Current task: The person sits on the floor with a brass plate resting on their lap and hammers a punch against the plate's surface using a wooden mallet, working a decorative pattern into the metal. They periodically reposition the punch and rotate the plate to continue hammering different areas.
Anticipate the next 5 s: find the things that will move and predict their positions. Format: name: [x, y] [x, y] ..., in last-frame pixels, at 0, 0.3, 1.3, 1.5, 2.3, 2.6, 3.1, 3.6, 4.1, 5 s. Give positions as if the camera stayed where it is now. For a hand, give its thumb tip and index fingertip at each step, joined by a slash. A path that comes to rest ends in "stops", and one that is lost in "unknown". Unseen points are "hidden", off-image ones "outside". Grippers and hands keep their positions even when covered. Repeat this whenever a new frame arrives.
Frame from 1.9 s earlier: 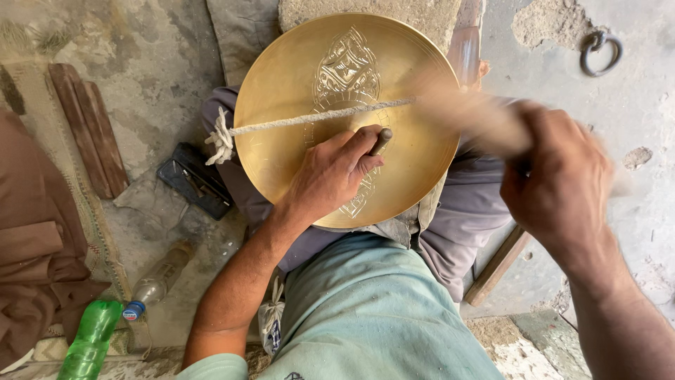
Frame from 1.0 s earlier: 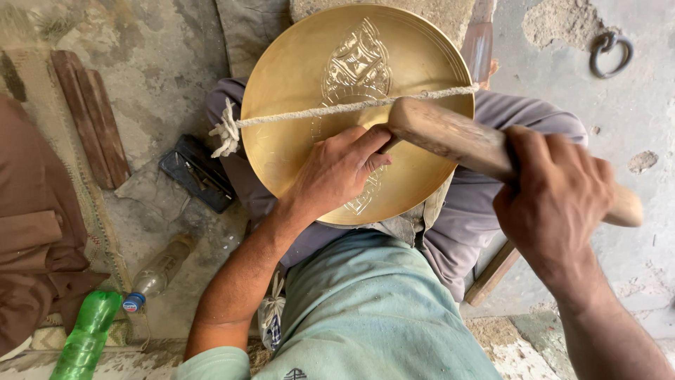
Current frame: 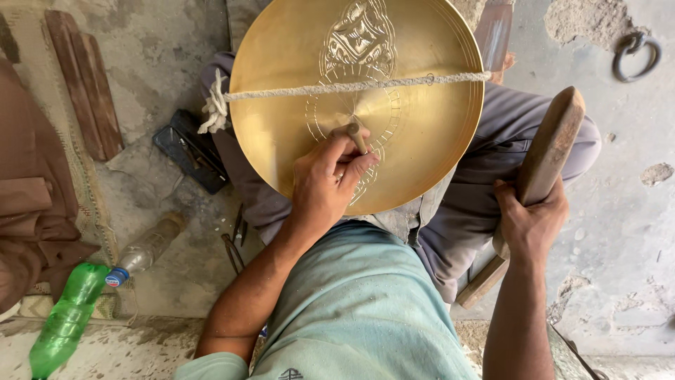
wooden mallet stick: [542, 169] [563, 151] [538, 184] [545, 184] [510, 118] [509, 114] [511, 118] [510, 130] [515, 117] [513, 162]
small metal punch: [360, 141] [356, 143] [413, 151] [412, 152] [373, 147] [371, 148] [370, 145] [370, 154] [373, 146] [374, 152]
left hand: [373, 155]/[363, 132] [374, 152]/[362, 141] [388, 159]/[414, 144] [389, 159]/[409, 142] [387, 152]/[373, 146] [387, 154]/[372, 150] [384, 154]/[370, 146] [383, 157]/[370, 147] stops
right hand: [502, 185]/[521, 179] [522, 181]/[557, 155] [548, 189]/[555, 160] [558, 194]/[563, 173] [546, 119]/[542, 86] [546, 122]/[523, 86] [535, 131]/[526, 107] [533, 138]/[521, 100] [550, 122]/[524, 81] [536, 170]/[533, 142]

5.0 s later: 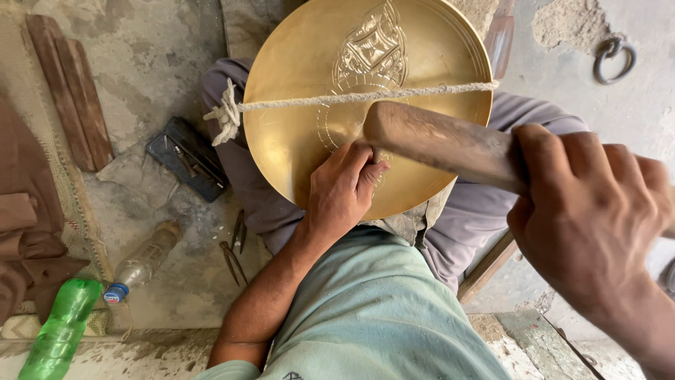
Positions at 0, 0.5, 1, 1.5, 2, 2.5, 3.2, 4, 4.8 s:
wooden mallet stick: [512, 164] [539, 176] [605, 101] [513, 119] [513, 130] [517, 143] [544, 144] [588, 98] [522, 118]
small metal punch: [376, 156] [355, 145] [372, 142] [369, 151] [369, 153] [371, 151] [376, 134] [376, 141] [379, 140]
left hand: [387, 164]/[374, 151] [375, 153]/[363, 147] [384, 155]/[374, 137] [383, 158]/[368, 146] [382, 157]/[369, 146] [383, 158]/[373, 139] [385, 152]/[378, 126] [384, 158]/[374, 134] [382, 156]/[381, 127]
right hand: [534, 170]/[531, 145] [550, 185]/[560, 145] [523, 142]/[571, 86] [537, 125]/[514, 86] [532, 134]/[532, 93] [536, 161]/[536, 117] [573, 159]/[568, 117] [525, 129]/[553, 87] [527, 145]/[538, 109]

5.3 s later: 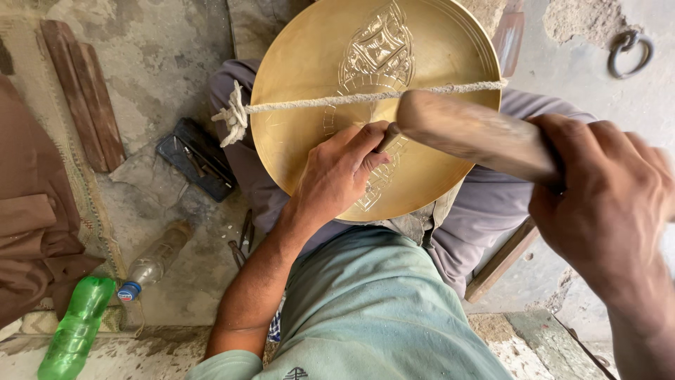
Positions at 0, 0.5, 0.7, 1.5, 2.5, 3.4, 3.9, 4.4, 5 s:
wooden mallet stick: [533, 151] [640, 147] [612, 162] [481, 167] [531, 203] [596, 153] [528, 107] [561, 93] [545, 81]
small metal punch: [386, 140] [325, 142] [228, 167] [259, 180] [249, 180] [391, 125] [389, 132] stops
left hand: [387, 156]/[389, 125] [342, 150]/[335, 136] [260, 172]/[243, 162] [282, 188]/[267, 175] [279, 185]/[256, 170] [402, 141]/[391, 114] [404, 144]/[390, 130] [406, 150]/[396, 124] [403, 149]/[391, 129]
right hand: [534, 157]/[544, 130] [552, 183]/[584, 155] [639, 150]/[665, 148] [415, 170]/[444, 143] [519, 179]/[514, 181] [539, 186]/[582, 160] [582, 125]/[546, 57] [580, 134]/[576, 61] [572, 129]/[568, 47]

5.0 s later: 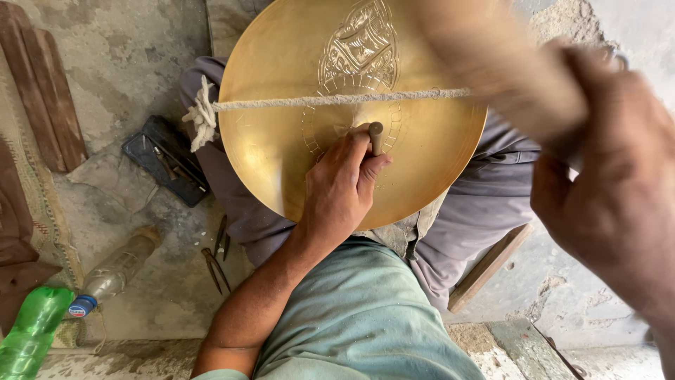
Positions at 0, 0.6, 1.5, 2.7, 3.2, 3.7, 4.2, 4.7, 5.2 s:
wooden mallet stick: [533, 90] [514, 135] [530, 113] [531, 166] [526, 142] [500, 111] [517, 134] stops
small metal punch: [377, 140] [377, 148] [374, 153] [348, 152] [368, 158] [369, 161] [374, 162] stops
left hand: [388, 155]/[376, 135] [389, 158]/[378, 137] [387, 166]/[373, 148] [366, 171]/[349, 136] [381, 177]/[368, 150] [383, 177]/[370, 154] [385, 177]/[374, 157] stops
right hand: [558, 140]/[557, 55] [562, 146]/[568, 96] [553, 162]/[582, 75] [564, 178]/[544, 127] [561, 145]/[540, 112] [534, 136]/[519, 79] [554, 138]/[511, 102] [549, 125]/[499, 106] [554, 133]/[516, 111]

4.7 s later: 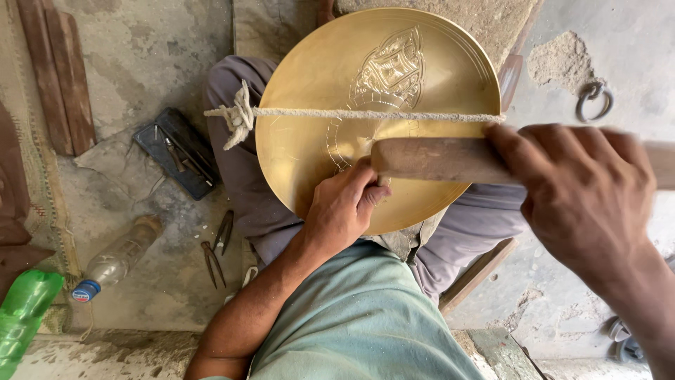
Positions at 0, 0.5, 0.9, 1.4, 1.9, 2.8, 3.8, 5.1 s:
wooden mallet stick: [512, 160] [514, 161] [520, 161] [510, 148] [504, 148] [511, 175] [509, 181] [527, 154]
left hand: [391, 186]/[381, 169] [391, 188]/[381, 170] [383, 194]/[373, 170] [387, 195]/[376, 172] [388, 195]/[378, 172] [391, 195]/[378, 178] [390, 197]/[380, 178] [388, 202]/[382, 176]
right hand: [545, 152]/[503, 131] [548, 159]/[517, 136] [545, 186]/[543, 127] [527, 175]/[536, 120] [532, 178]/[529, 126] [535, 182]/[520, 156] [528, 181]/[517, 161] [528, 174]/[558, 134]

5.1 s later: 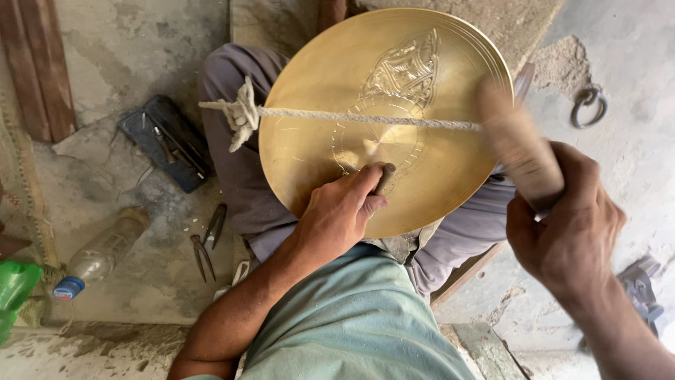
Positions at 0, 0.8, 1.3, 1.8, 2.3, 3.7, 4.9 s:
wooden mallet stick: [527, 160] [511, 193] [515, 181] [506, 206] [508, 192] [501, 178] [507, 202]
small metal punch: [384, 179] [383, 186] [384, 182] [383, 188] [336, 178] [361, 178] [376, 182]
left hand: [386, 202]/[381, 176] [386, 201]/[382, 175] [385, 203]/[384, 175] [385, 204]/[383, 178] [345, 196]/[338, 170] [372, 198]/[355, 183] [378, 204]/[370, 181]
right hand: [527, 180]/[559, 142] [513, 198]/[509, 169] [513, 198]/[537, 164] [510, 210]/[506, 187] [523, 219]/[529, 176] [516, 176]/[506, 155] [510, 207]/[507, 181]

